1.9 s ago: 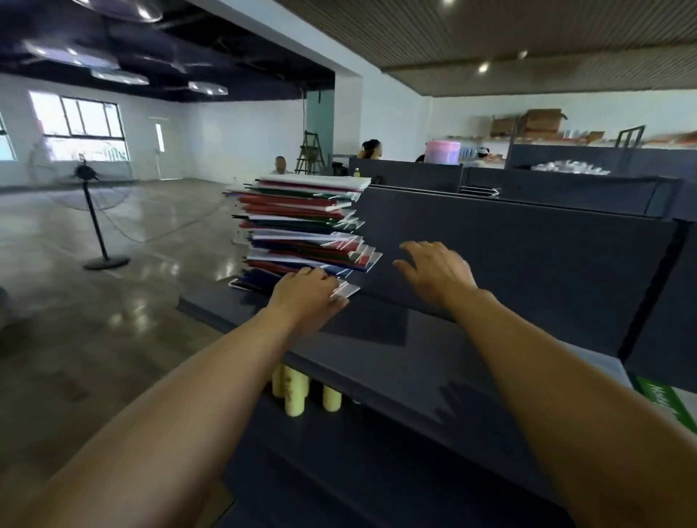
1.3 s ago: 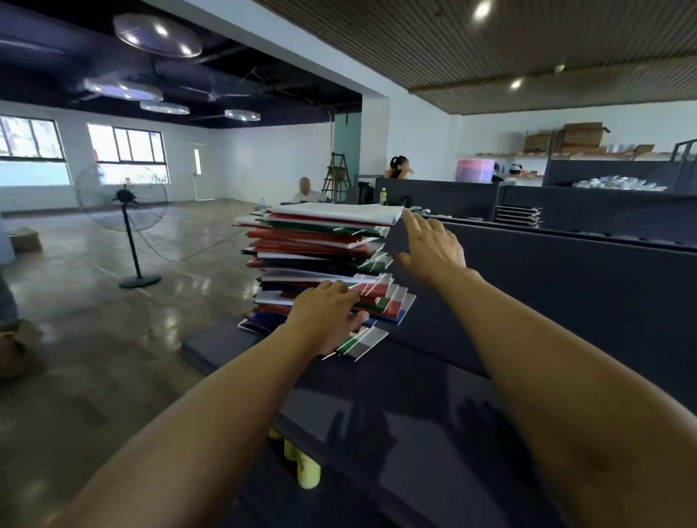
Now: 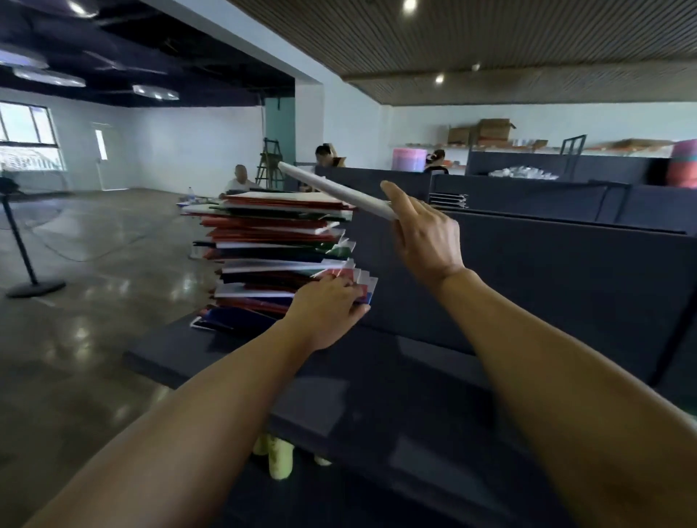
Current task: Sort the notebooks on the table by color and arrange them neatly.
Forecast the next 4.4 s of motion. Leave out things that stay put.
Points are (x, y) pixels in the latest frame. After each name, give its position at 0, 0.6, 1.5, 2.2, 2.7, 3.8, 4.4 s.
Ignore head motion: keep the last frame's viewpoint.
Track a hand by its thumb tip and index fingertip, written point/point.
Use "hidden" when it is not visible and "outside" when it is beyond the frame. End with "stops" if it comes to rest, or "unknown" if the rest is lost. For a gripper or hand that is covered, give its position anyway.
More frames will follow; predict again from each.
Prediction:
white notebook with blue sky cover: (338, 191) (538, 271) (681, 462) (665, 433) (657, 427) (610, 411) (610, 411)
left hand: (369, 299)/(364, 285) (487, 370)/(475, 352) (609, 454)/(583, 426) (627, 459)/(609, 436) (626, 456)/(605, 419) (332, 292)/(322, 281) (331, 281)/(324, 273)
right hand: (398, 220)/(387, 187) (592, 303)/(571, 274) (680, 515)/outside (684, 487)/(675, 442) (671, 468)/(665, 428) (357, 226)/(353, 200) (337, 210)/(326, 175)

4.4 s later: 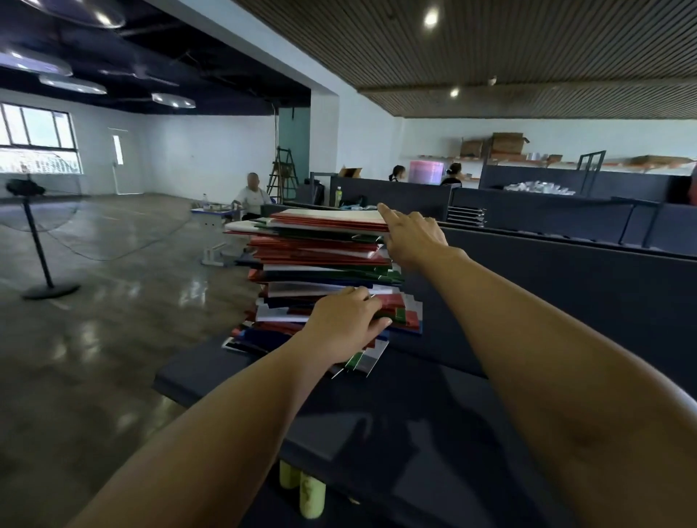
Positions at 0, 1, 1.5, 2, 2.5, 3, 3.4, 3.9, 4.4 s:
bunch of red and white notebooks: (330, 219) (350, 209) (497, 279) outside outside (684, 399) outside outside outside
left hand: (389, 314)/(378, 302) (407, 335)/(396, 321) (516, 399)/(499, 376) outside outside outside outside outside outside
right hand: (393, 235)/(382, 197) (416, 237)/(396, 198) (609, 312)/(585, 257) outside outside outside outside outside outside

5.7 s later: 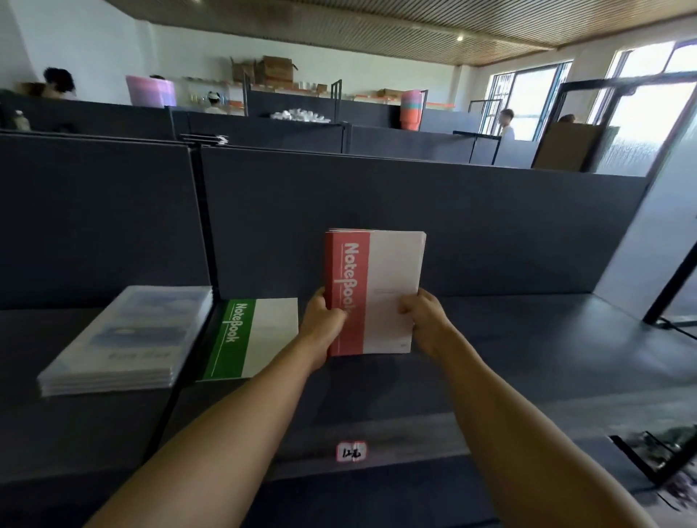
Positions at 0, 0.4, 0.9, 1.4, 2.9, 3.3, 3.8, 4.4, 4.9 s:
bunch of red and white notebooks: (375, 292) (364, 317) (355, 328) (351, 330) hidden hidden hidden hidden hidden
left hand: (351, 311)/(346, 289) (341, 326)/(318, 305) (334, 336)/(317, 322) (332, 323)/(315, 312) outside outside outside outside outside
right hand: (403, 315)/(395, 303) (393, 333)/(396, 326) (390, 336)/(392, 318) (376, 336)/(378, 313) outside outside outside outside outside

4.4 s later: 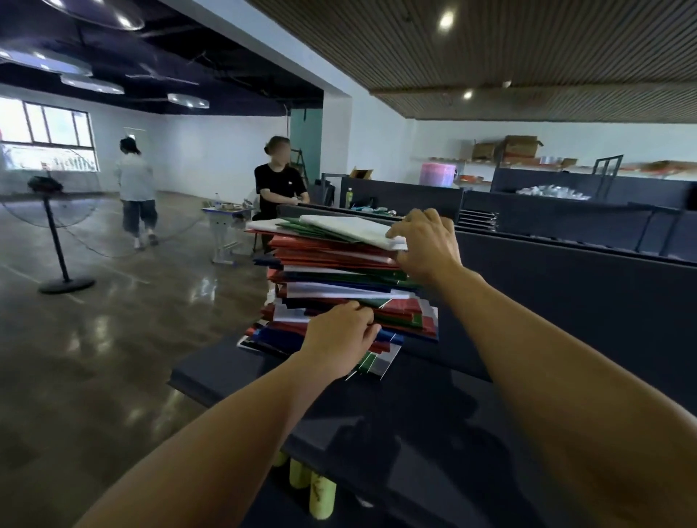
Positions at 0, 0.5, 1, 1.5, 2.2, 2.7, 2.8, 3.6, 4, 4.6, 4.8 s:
white notebook with blue sky cover: (357, 230) (399, 244) (615, 347) outside outside outside outside outside stops
bunch of green and white notebooks: (303, 229) (303, 229) (303, 229) (303, 229) (303, 229) (303, 229) (303, 229) (303, 229) (303, 229) (329, 227) (351, 218)
left hand: (379, 318)/(371, 320) (415, 338)/(404, 339) (577, 418)/(558, 414) outside outside outside outside/(689, 467) (413, 341)/(402, 325) (388, 326)/(382, 312) (388, 314)/(382, 306) (394, 317)/(389, 308)
right hand: (390, 247)/(385, 229) (429, 285)/(407, 241) (634, 403)/(602, 358) outside outside outside outside (415, 274)/(426, 242) (372, 254)/(391, 212) (371, 234)/(362, 225) (394, 230)/(385, 225)

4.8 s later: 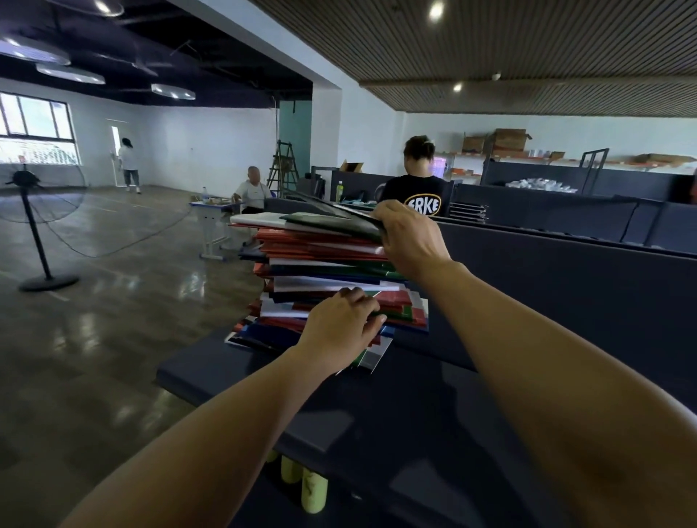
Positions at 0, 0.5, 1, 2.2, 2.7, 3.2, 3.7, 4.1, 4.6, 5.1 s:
bunch of green and white notebooks: (341, 210) (460, 244) outside outside outside outside outside outside outside outside
left hand: (385, 309)/(380, 300) (478, 363)/(470, 356) outside outside outside outside outside outside outside outside
right hand: (384, 220)/(375, 215) (525, 305)/(500, 265) outside outside outside outside outside outside outside outside

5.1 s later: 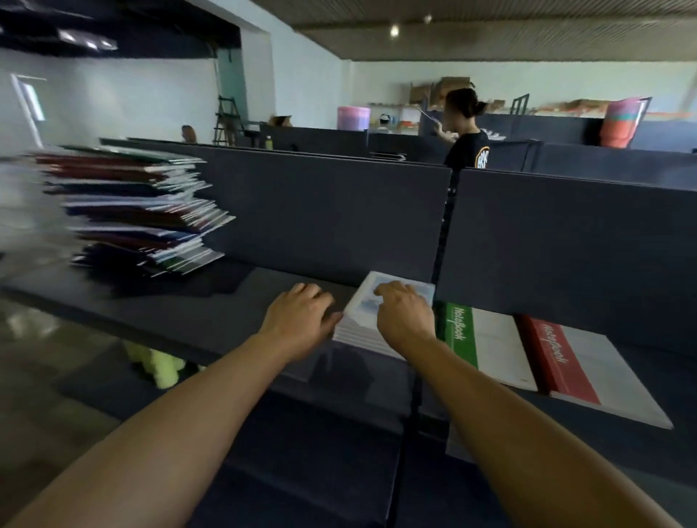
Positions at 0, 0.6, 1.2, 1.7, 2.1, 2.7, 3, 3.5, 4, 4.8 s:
green and white notebook: (136, 152) (136, 152) (136, 152) (125, 151) (129, 153) (161, 159) (226, 198) (390, 306) (478, 344) (470, 333)
left hand: (345, 310)/(334, 300) (139, 269)/(143, 257) (150, 227)/(152, 221) (160, 218)/(165, 214) (158, 223)/(164, 220) (203, 253)/(212, 250) (232, 277)/(241, 271) (331, 356)/(334, 346) (389, 358)/(393, 345) (419, 327)/(419, 322)
right hand: (394, 303)/(381, 285) (202, 230)/(203, 220) (193, 174)/(194, 160) (186, 171)/(173, 142) (188, 165)/(184, 155) (225, 196)/(213, 166) (274, 235)/(260, 197) (442, 346)/(430, 286) (505, 359)/(503, 310) (445, 362)/(454, 341)

